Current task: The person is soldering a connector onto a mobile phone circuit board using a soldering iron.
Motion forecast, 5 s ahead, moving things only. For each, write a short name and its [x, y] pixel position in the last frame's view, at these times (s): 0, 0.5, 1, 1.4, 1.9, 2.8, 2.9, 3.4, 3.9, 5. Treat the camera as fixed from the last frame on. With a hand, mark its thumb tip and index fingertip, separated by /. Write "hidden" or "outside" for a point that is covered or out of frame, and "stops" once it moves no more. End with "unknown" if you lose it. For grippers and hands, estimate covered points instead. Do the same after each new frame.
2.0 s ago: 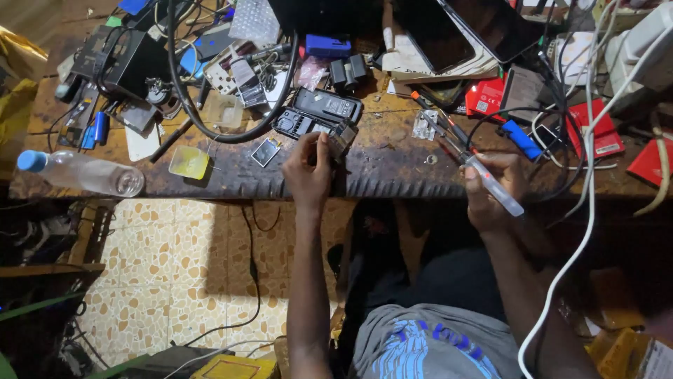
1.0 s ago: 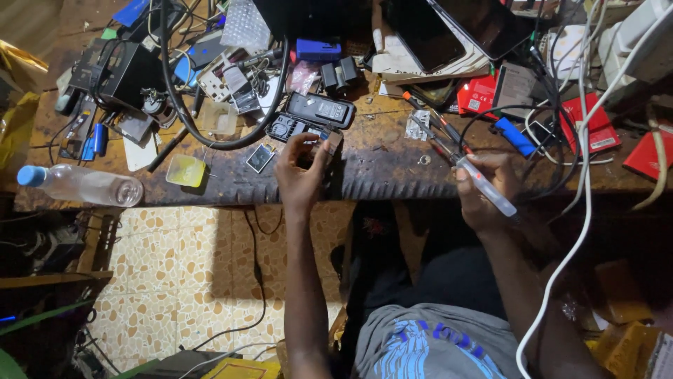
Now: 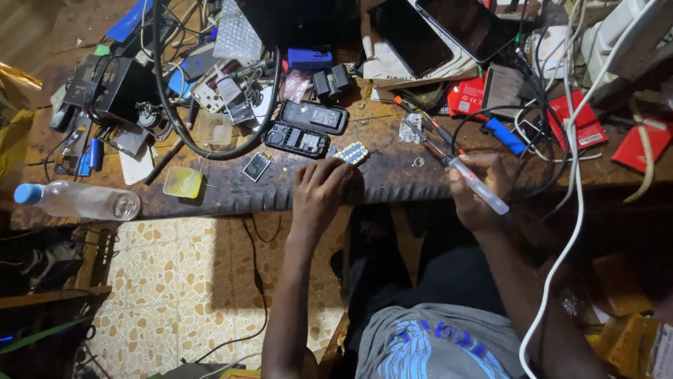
soldering iron with translucent handle: [457, 165] [458, 165] [465, 166] [489, 189] [529, 197] [562, 213] [554, 217] [557, 223] [537, 221] [464, 203]
left hand: [350, 171]/[351, 165] [277, 186]/[275, 176] [275, 189]/[273, 185] [409, 167]/[408, 142] [422, 127]/[408, 97] [424, 177]/[424, 181] [424, 178]/[421, 186] [444, 185]/[448, 182] [441, 225]/[441, 219] [403, 209]/[404, 208]
right hand: [455, 169]/[464, 161] [451, 171]/[462, 164] [462, 171]/[473, 162] [489, 197]/[502, 186] [534, 204]/[541, 195] [571, 223]/[574, 211] [563, 227]/[568, 215] [564, 236]/[566, 221] [545, 258]/[508, 230] [459, 217]/[467, 188]

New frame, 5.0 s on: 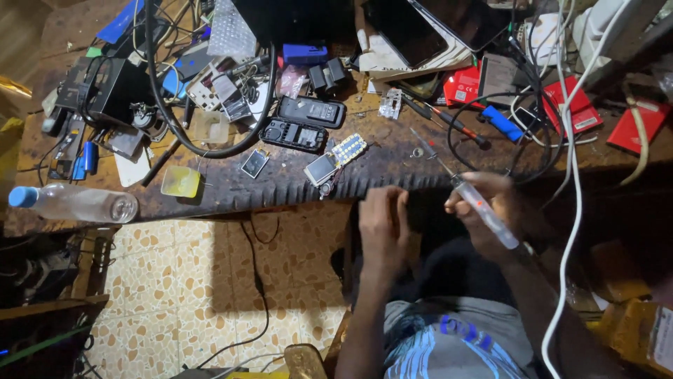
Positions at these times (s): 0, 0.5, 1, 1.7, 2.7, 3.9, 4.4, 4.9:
left hand: [403, 197]/[404, 196] [396, 168]/[397, 160] [404, 163]/[403, 156] [402, 165]/[402, 154] [405, 155]/[404, 158] stops
right hand: [459, 203]/[466, 174] [473, 194]/[482, 185] [469, 189]/[476, 182] [470, 190]/[476, 181] [464, 188]/[475, 186] [470, 188]/[478, 185] [476, 190]/[483, 186] [475, 188]/[482, 185]

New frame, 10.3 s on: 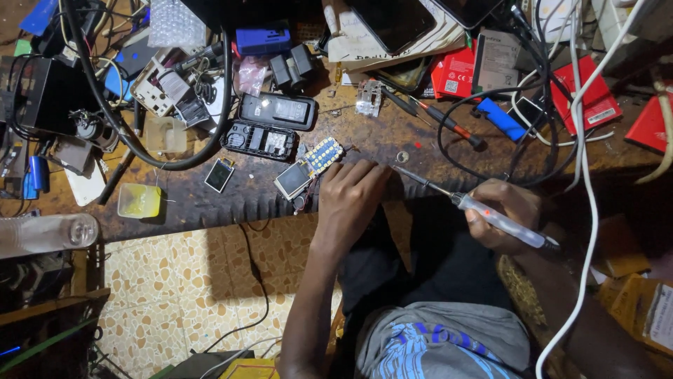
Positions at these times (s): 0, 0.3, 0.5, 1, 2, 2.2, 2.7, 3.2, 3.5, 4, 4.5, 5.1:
soldering iron with translucent handle: [466, 202] [466, 202] [465, 202] [462, 200] [458, 202] [457, 202] [458, 203] [458, 202] [459, 202] [461, 201] [471, 195] [430, 215]
left hand: [389, 169]/[385, 174] [388, 170]/[384, 174] [389, 170]/[385, 175] [387, 170]/[384, 174] [381, 174]/[380, 177] [381, 174]/[380, 178] [383, 172]/[380, 178] [382, 173]/[379, 177] [383, 172]/[380, 174] [382, 174]/[381, 173] [382, 187]/[380, 185] [398, 254]/[396, 250]
right hand: [467, 207]/[475, 202] [465, 208]/[473, 201] [467, 209]/[474, 202] [463, 207]/[472, 200] [458, 208]/[466, 201] [457, 209]/[465, 200] [457, 210]/[464, 199] [457, 210]/[466, 201] [456, 210]/[465, 199] [461, 208]/[469, 199] [476, 206]/[470, 189] [408, 246]/[429, 243]

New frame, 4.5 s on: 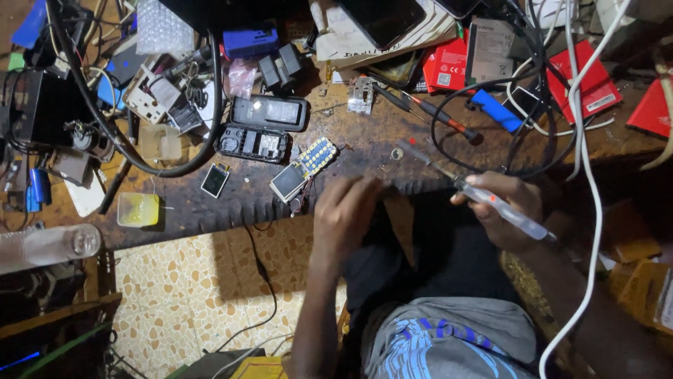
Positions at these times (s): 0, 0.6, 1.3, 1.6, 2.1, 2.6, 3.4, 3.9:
soldering iron with translucent handle: [468, 189] [425, 214] [422, 210] [415, 209] [447, 175] [453, 199] stops
tiny connector with thin wire: hidden [397, 249] [398, 245] [398, 238] [386, 198] [376, 163] stops
left hand: [377, 185]/[375, 183] [393, 254]/[390, 251] [386, 253]/[388, 252] [388, 246]/[389, 246] [369, 187]/[367, 182] [370, 169]/[368, 174] [371, 176]/[371, 174] [371, 174]/[374, 171]
right hand: [473, 201]/[467, 183] [404, 246]/[424, 242] [404, 235]/[421, 236] [409, 231]/[418, 241] [447, 195]/[461, 167] [463, 212]/[461, 198] [460, 212]/[458, 193] [458, 204]/[457, 189]

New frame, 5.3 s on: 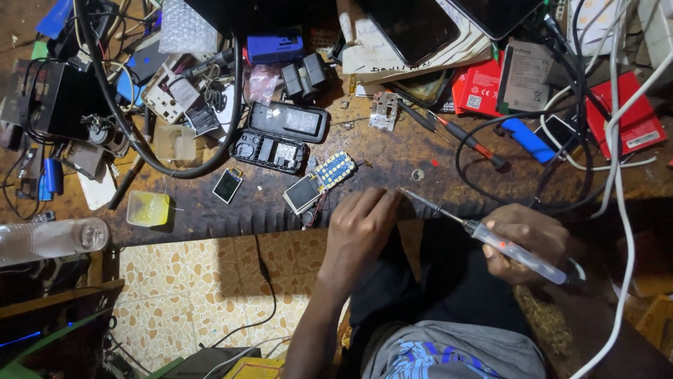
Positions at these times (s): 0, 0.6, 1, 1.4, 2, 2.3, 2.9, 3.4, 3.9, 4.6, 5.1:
soldering iron with translucent handle: [480, 231] [481, 231] [480, 232] [483, 229] [490, 219] [446, 231] [453, 242] [435, 238] [471, 194] [496, 208] [457, 196]
tiny connector with thin wire: [399, 189] [399, 190] [399, 190] [399, 189] [402, 220] [409, 265] [413, 284] [409, 272] hidden hidden hidden
left hand: [392, 198]/[396, 196] [390, 204]/[397, 195] [394, 200]/[396, 200] [393, 199]/[395, 197] [397, 227]/[397, 224] [404, 271]/[404, 265] [397, 296]/[403, 291] [399, 281]/[402, 276] [393, 194]/[389, 190] [233, 237]/[224, 226] [184, 195]/[158, 181]
right hand: [486, 240]/[489, 229] [489, 239]/[489, 230] [488, 241]/[487, 229] [489, 240]/[489, 226] [474, 253]/[473, 243] [413, 269]/[439, 268] [426, 266]/[437, 273] [413, 259]/[423, 272] [441, 218]/[446, 216] [508, 203]/[472, 225] [453, 212]/[477, 190]

